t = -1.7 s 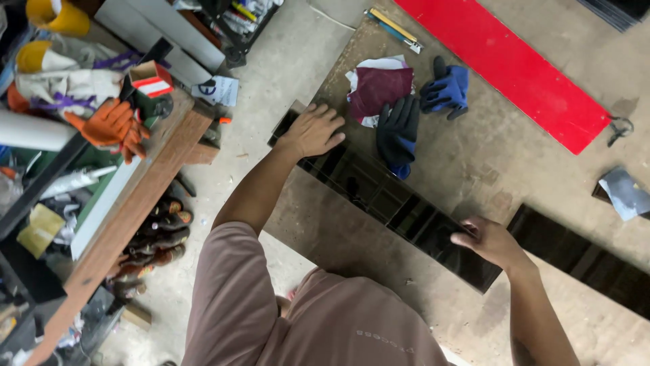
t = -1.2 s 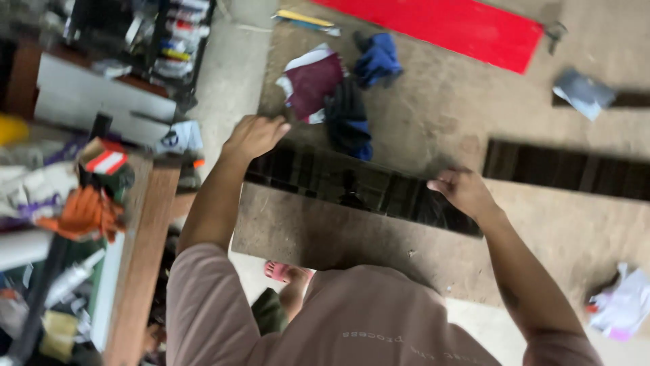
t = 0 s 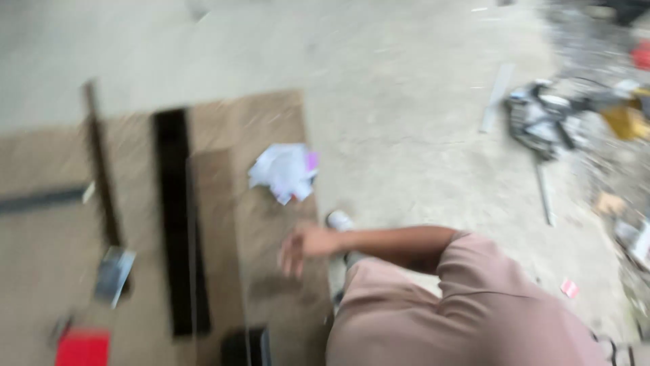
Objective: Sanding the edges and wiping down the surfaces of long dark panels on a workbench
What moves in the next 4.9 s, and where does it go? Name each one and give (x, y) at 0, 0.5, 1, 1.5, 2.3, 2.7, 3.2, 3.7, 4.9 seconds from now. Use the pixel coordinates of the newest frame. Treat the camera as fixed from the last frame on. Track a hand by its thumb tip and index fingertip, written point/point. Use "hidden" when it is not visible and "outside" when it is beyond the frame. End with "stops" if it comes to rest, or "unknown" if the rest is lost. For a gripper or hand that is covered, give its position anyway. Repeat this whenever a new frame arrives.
long tinted glass panel: (221, 290) (254, 247) (244, 262) (239, 256) (243, 239) (239, 240) (238, 275) (239, 268) (266, 258)
white cleaning rag: (283, 172) (283, 172) (283, 172) (283, 172) (289, 152) (234, 313) (255, 339) (241, 345) (227, 204)
right hand: (285, 256)/(277, 263) (256, 272)/(250, 263) (255, 265)/(245, 253) (252, 265)/(249, 262) (291, 168)/(287, 151) (244, 291)/(213, 284) (267, 330)/(235, 320) outside (204, 189)/(222, 205)

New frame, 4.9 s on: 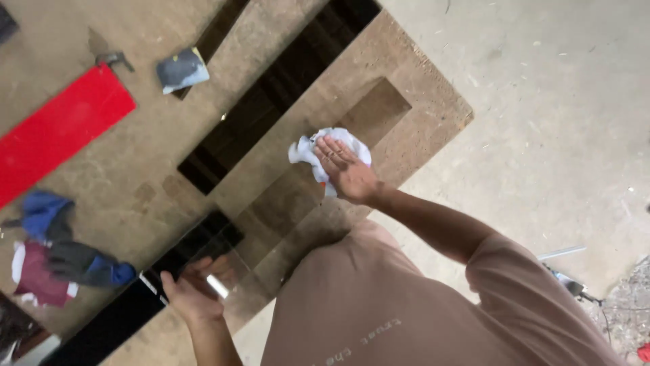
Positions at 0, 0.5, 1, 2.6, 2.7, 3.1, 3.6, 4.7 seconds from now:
long tinted glass panel: (297, 199) (299, 186) (300, 180) (254, 226) (257, 225) (294, 185) (284, 180) (274, 207)
white cleaning rag: (331, 157) (354, 135) (398, 102) (266, 230) (284, 212) (240, 260) (396, 97) (322, 146)
left hand: (165, 275)/(210, 261) (176, 264)/(209, 259) (163, 269)/(208, 257) (148, 292)/(203, 259) (151, 292)/(203, 263) (178, 270)/(202, 262) (153, 269)/(179, 264) (137, 337)/(157, 263)
right hand: (333, 130)/(326, 149) (350, 151)/(349, 125) (382, 110)/(387, 88) (272, 248)/(258, 241) (287, 232)/(272, 223) (243, 289)/(225, 276) (394, 93)/(378, 92) (318, 163)/(313, 153)

